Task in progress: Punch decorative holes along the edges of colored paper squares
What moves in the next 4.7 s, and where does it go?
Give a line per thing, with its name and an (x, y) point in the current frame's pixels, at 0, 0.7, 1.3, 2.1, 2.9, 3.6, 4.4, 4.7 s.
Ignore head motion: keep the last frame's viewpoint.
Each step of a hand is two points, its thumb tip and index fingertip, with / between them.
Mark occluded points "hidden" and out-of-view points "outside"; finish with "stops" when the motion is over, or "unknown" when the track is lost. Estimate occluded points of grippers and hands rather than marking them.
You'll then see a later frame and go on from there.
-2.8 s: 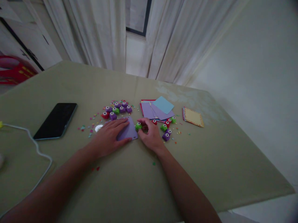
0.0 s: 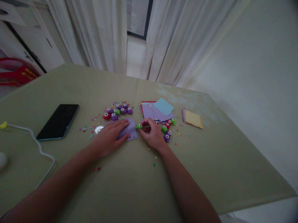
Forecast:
green craft punch: (139, 127) (139, 127) (140, 126) (137, 135) stops
left hand: (129, 135)/(130, 123) (131, 139)/(131, 124) (131, 137)/(131, 124) (129, 135)/(130, 123) (129, 135)/(130, 124) (129, 135)/(130, 124) (132, 138)/(143, 130) (136, 139)/(137, 130)
right hand: (139, 130)/(141, 126) (139, 130)/(141, 126) (139, 130)/(142, 126) (139, 137)/(137, 132) (138, 137)/(136, 133) (138, 137)/(136, 133) (133, 132)/(140, 130) (132, 133)/(138, 130)

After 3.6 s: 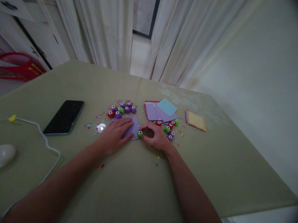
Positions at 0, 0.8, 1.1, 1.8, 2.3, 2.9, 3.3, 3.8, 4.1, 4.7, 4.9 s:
left hand: (133, 133)/(134, 122) (136, 136)/(147, 129) (139, 137)/(141, 128) (138, 139)/(140, 133) (138, 139)/(139, 133) (138, 139)/(139, 134) (136, 139)/(138, 135) (136, 139)/(139, 134) (133, 139)/(139, 134) (130, 140)/(139, 134) (130, 140)/(139, 134)
right hand: (142, 135)/(140, 131) (137, 130)/(143, 129) (136, 131)/(142, 128) (135, 134)/(140, 128) (134, 135)/(140, 129) (133, 133)/(139, 129) (133, 133)/(138, 132) (134, 132)/(139, 133) (135, 131)/(139, 132) (133, 132)/(139, 133) (133, 133)/(139, 133)

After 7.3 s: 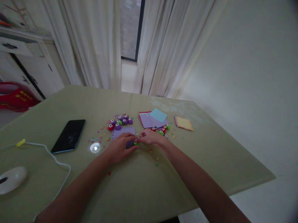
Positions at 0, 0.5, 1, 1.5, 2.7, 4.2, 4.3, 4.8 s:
green craft punch: (136, 143) (136, 144) (136, 145) (137, 143) (156, 137) stops
purple craft punch: (118, 126) (118, 126) (118, 126) (118, 126) (123, 126) (139, 137) stops
left hand: (138, 146)/(139, 141) (138, 141)/(141, 140) (138, 141)/(140, 142) (137, 148)/(138, 137) (136, 149)/(137, 139) (134, 138)/(133, 133) stops
right hand: (135, 141)/(143, 141) (137, 141)/(142, 142) (137, 142)/(142, 142) (135, 141)/(143, 141) (121, 128)/(119, 125) (139, 137)/(138, 134) stops

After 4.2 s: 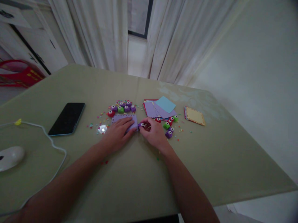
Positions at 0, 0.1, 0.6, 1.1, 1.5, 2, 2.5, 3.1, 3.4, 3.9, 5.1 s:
purple craft punch: (142, 126) (141, 125) (141, 127) (139, 129) (137, 129) stops
left hand: (136, 128)/(135, 122) (136, 128)/(136, 122) (134, 127)/(135, 122) (133, 128)/(135, 121) (133, 128)/(134, 121) (133, 128)/(134, 121) (133, 128)/(134, 121) (133, 128)/(134, 121) (133, 128)/(135, 122) (136, 129)/(141, 124) (136, 129)/(140, 128)
right hand: (141, 127)/(141, 124) (141, 127)/(141, 124) (141, 129)/(140, 126) (139, 130)/(136, 126) (140, 131)/(135, 126) (139, 131)/(135, 126) (139, 131)/(135, 127) (139, 132)/(136, 127) (139, 130)/(136, 125) (137, 125)/(137, 123) (135, 126)/(136, 125)

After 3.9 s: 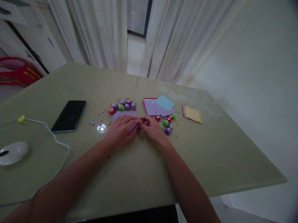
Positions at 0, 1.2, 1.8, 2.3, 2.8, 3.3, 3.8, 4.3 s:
purple craft punch: (138, 127) (138, 127) (152, 123) (151, 128) stops
purple craft punch: (134, 106) (134, 106) (134, 106) (137, 107) (148, 120) (143, 121) (141, 121) (140, 125)
left hand: (136, 126)/(141, 122) (137, 126)/(141, 125) (135, 128)/(135, 120) (138, 133)/(135, 118) (135, 129)/(134, 117) (135, 126)/(134, 117) stops
right hand: (138, 123)/(137, 120) (136, 124)/(137, 123) (151, 120)/(148, 117) (137, 108)/(136, 105) (148, 122)/(145, 118) (142, 123)/(141, 117) (139, 125)/(140, 120) (142, 128)/(138, 123)

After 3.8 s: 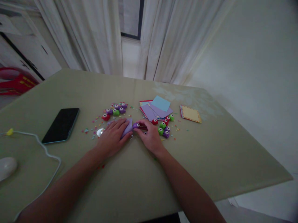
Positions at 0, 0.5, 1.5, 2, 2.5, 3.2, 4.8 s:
purple craft punch: (136, 126) (136, 129) (132, 131) (133, 131) (132, 132) (132, 132) (127, 136)
left hand: (131, 132)/(130, 121) (129, 132)/(131, 122) (128, 132)/(130, 122) (129, 132)/(130, 122) (129, 132)/(130, 122) (128, 131)/(130, 122) (125, 136)/(132, 135)
right hand: (135, 129)/(135, 124) (137, 132)/(133, 127) (136, 133)/(131, 129) (136, 134)/(130, 129) (136, 135)/(130, 130) (135, 134)/(132, 128) (127, 111)/(133, 126)

